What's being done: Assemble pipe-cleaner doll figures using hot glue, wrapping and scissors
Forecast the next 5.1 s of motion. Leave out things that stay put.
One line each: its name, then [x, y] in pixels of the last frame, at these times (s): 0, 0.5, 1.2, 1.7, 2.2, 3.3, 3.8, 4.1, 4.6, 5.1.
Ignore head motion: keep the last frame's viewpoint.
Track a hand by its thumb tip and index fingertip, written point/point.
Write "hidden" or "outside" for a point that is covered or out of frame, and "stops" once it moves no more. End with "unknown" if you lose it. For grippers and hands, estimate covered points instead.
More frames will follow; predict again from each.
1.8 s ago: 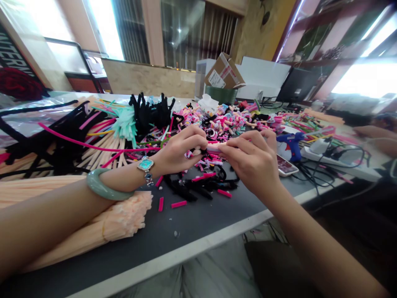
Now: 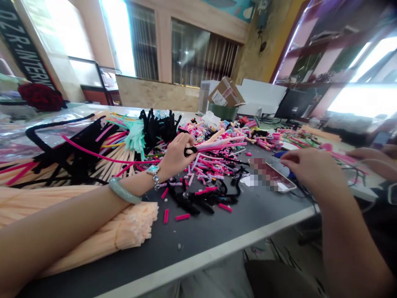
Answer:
pink and peach pipe-cleaner doll bundle: [214, 146] [216, 147] [217, 157] [213, 163] [208, 172] [201, 182] stops
blue hot glue gun: [285, 157] [285, 157] [289, 156] [296, 136] [263, 150] [243, 168] stops
left hand: [193, 151]/[193, 148] [194, 152]/[198, 146] [196, 153]/[200, 150] [197, 153]/[202, 151] [198, 155]/[201, 154] [200, 159]/[205, 162] stops
right hand: [283, 160]/[284, 162] [287, 162]/[304, 171] [282, 165]/[290, 164] [283, 148]/[289, 152] [255, 160]/[249, 163] [237, 175]/[239, 182] [236, 176]/[239, 181] [236, 176]/[239, 182] [237, 176]/[242, 182] [238, 179]/[240, 183]

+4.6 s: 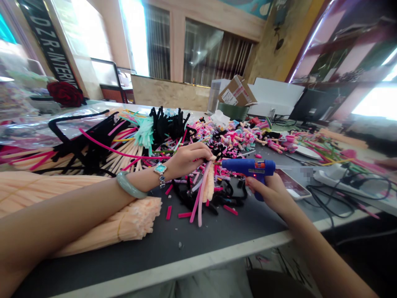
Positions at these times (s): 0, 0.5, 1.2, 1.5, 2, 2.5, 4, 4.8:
blue hot glue gun: [252, 170] [253, 171] [255, 170] [255, 171] [253, 172] [251, 174] [253, 172] [238, 186]
right hand: [245, 177]/[250, 184] [246, 180]/[247, 185] [247, 179]/[250, 185] [247, 180]/[246, 183] [244, 183]/[241, 182] [243, 185]/[240, 184] [245, 183]/[241, 182] [245, 190]/[237, 180]

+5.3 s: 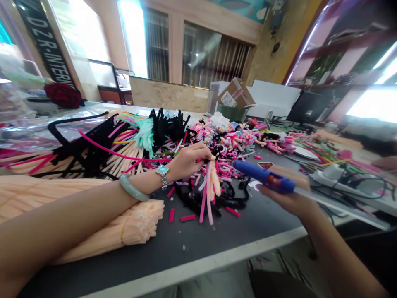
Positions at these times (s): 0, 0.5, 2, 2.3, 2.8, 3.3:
pink and peach pipe-cleaner doll bundle: [212, 180] [211, 178] [198, 154] [192, 147] [186, 138] [186, 138]
blue hot glue gun: [265, 176] [302, 152] hidden [298, 165] stops
left hand: [203, 158]/[212, 160] [204, 156]/[211, 158] [186, 142]/[191, 139] [185, 139]/[185, 136] [178, 135]/[177, 132] [178, 137]/[178, 133]
right hand: [258, 184]/[262, 182] [294, 156]/[300, 165] [264, 167]/[273, 171] [215, 154]/[214, 156] [193, 164]/[188, 165] [191, 173]/[188, 176]

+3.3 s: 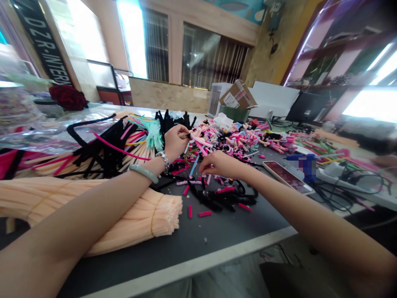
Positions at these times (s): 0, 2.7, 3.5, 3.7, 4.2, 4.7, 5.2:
pink and peach pipe-cleaner doll bundle: [197, 139] [186, 129] [169, 112] [173, 114] [173, 102] [163, 90] [178, 95]
long hot-pink pipe cleaner: [131, 156] [131, 156] [131, 152] [154, 149] [180, 161] hidden hidden
short hot-pink pipe cleaner: hidden hidden hidden hidden hidden [141, 165] [186, 151]
left hand: [189, 138]/[189, 134] [182, 131]/[178, 126] [173, 120]/[166, 117] [178, 118]/[171, 116] [178, 108]/[172, 106] [171, 105]/[161, 97] [182, 112]/[175, 102]
right hand: [204, 172]/[201, 175] [191, 233]/[201, 234] [171, 157]/[169, 156] [189, 151]/[188, 152] [209, 155]/[206, 155] [150, 164]/[148, 165] [205, 153]/[201, 154]

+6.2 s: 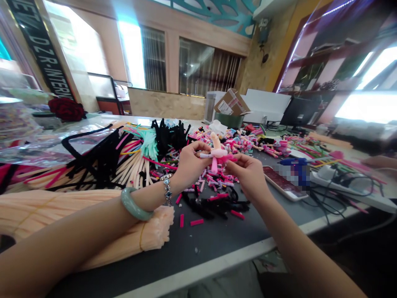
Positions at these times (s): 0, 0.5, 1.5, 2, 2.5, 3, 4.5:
pink and peach pipe-cleaner doll bundle: [218, 153] [222, 158] [227, 175] [227, 175] stops
short hot-pink pipe cleaner: [228, 159] [236, 157] [224, 155] [223, 163] [222, 163] [222, 164] [222, 168]
left hand: [221, 156]/[212, 154] [213, 158]/[208, 153] [205, 157]/[214, 159] [205, 158]/[215, 159] [206, 158]/[214, 159] [207, 160]/[213, 161] [207, 162]/[214, 165]
right hand: [225, 161]/[226, 162] [231, 159]/[234, 161] [240, 162]/[224, 153] [233, 162]/[225, 162] [230, 168]/[223, 168] [229, 170]/[222, 171] [230, 171]/[218, 171]

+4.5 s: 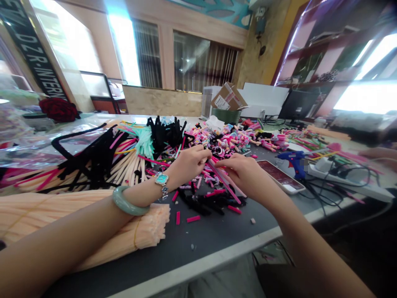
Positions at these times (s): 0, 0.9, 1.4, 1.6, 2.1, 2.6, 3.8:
pink and peach pipe-cleaner doll bundle: [222, 174] [213, 155] [196, 135] [191, 131] [190, 129] [194, 131] [194, 131]
short hot-pink pipe cleaner: [217, 164] [211, 149] [194, 129] [188, 126] stops
left hand: [202, 159]/[209, 161] [190, 151]/[198, 149] [175, 138]/[179, 134] [171, 136]/[174, 132] [170, 136]/[173, 131] [174, 137]/[176, 132] [174, 138]/[176, 134]
right hand: [225, 167]/[213, 167] [246, 158]/[239, 162] [233, 163]/[233, 164] [224, 164]/[224, 163] [232, 158]/[230, 160] [235, 164]/[232, 165] [221, 137]/[220, 141]

